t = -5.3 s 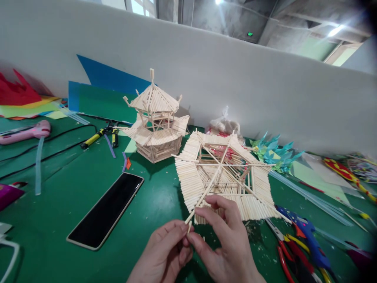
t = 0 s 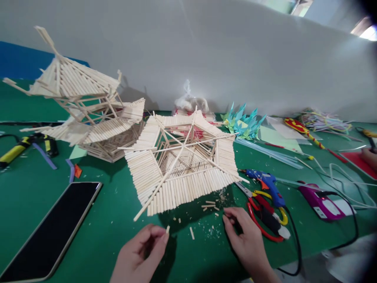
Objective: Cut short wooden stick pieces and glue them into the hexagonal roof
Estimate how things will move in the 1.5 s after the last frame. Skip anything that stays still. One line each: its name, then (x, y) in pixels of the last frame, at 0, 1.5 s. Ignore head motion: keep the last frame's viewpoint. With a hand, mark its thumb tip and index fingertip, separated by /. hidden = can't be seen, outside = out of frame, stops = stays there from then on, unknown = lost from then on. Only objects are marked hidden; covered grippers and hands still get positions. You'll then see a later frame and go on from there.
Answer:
right hand: (226, 218)/(222, 214) (187, 220)/(182, 222)

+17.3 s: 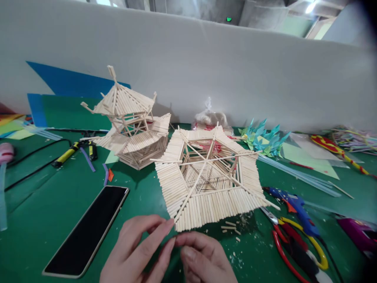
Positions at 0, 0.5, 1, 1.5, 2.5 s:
right hand: (185, 253)/(175, 246) (191, 239)/(180, 237) (193, 237)/(181, 235) (191, 238)/(182, 237) (194, 240)/(181, 235)

